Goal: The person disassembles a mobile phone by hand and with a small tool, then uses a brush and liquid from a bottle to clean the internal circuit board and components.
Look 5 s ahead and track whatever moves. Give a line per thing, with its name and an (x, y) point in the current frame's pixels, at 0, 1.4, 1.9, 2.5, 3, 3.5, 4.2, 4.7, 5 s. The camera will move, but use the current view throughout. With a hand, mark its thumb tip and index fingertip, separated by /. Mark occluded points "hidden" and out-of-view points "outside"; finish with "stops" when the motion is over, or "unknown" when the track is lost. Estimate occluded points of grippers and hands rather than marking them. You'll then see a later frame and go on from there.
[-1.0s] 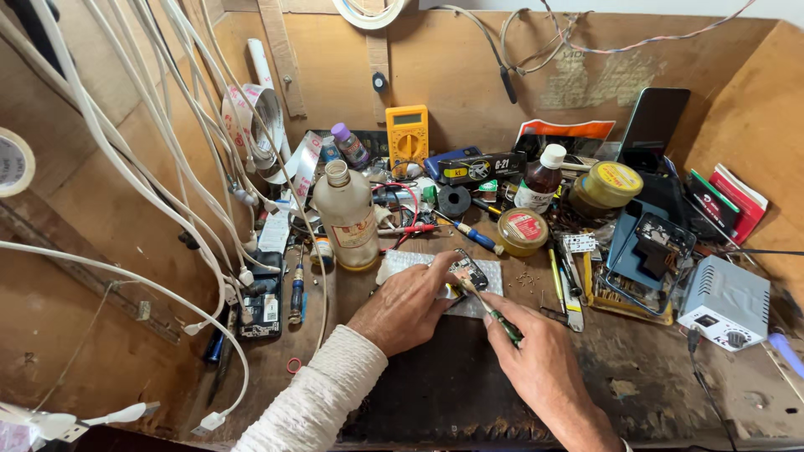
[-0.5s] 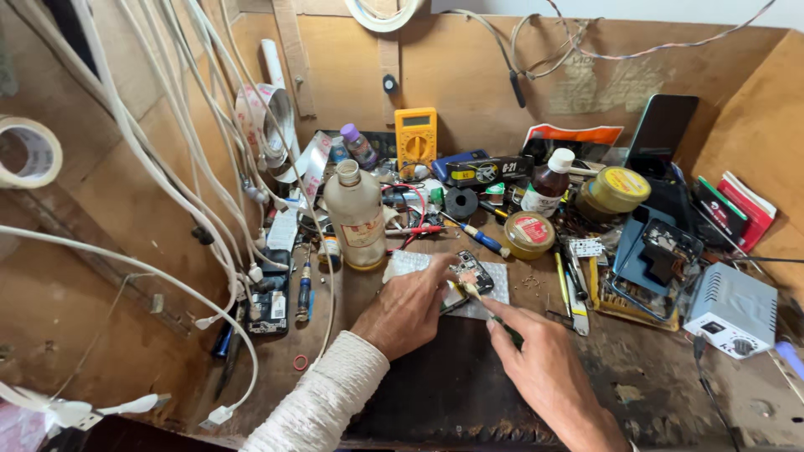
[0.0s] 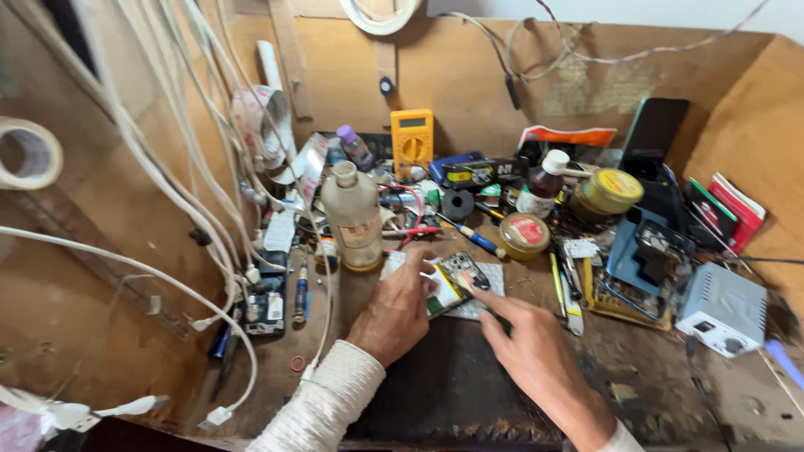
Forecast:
green and white toothbrush: (492, 313) (587, 292) (583, 302) stops
left hand: (426, 285)/(432, 259) (446, 321)/(415, 255) (448, 273)/(436, 256) (435, 280)/(439, 248) (431, 280)/(436, 247) (428, 283)/(433, 246) (427, 285)/(431, 253) stops
right hand: (484, 316)/(479, 291) (580, 302)/(603, 286) (576, 292)/(605, 274) (469, 296)/(469, 283) (456, 299)/(445, 266) (453, 297)/(441, 259) (441, 296)/(432, 248) (452, 296)/(442, 272) (452, 294)/(441, 273)

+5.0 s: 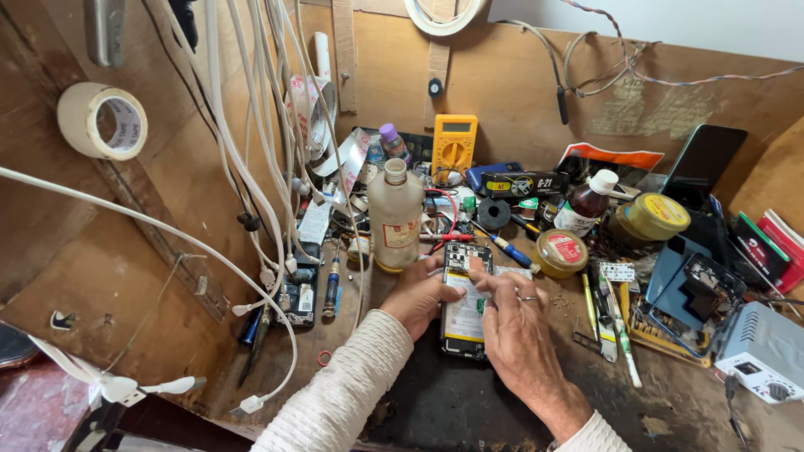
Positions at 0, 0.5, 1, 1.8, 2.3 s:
left hand: (463, 292)/(464, 262) (460, 297)/(461, 261) (464, 288)/(465, 260) (466, 273)/(468, 251) (468, 275)/(466, 250)
right hand: (491, 307)/(482, 285) (489, 307)/(478, 280) (523, 280)/(518, 269) (499, 276)/(499, 259) (500, 281)/(496, 262)

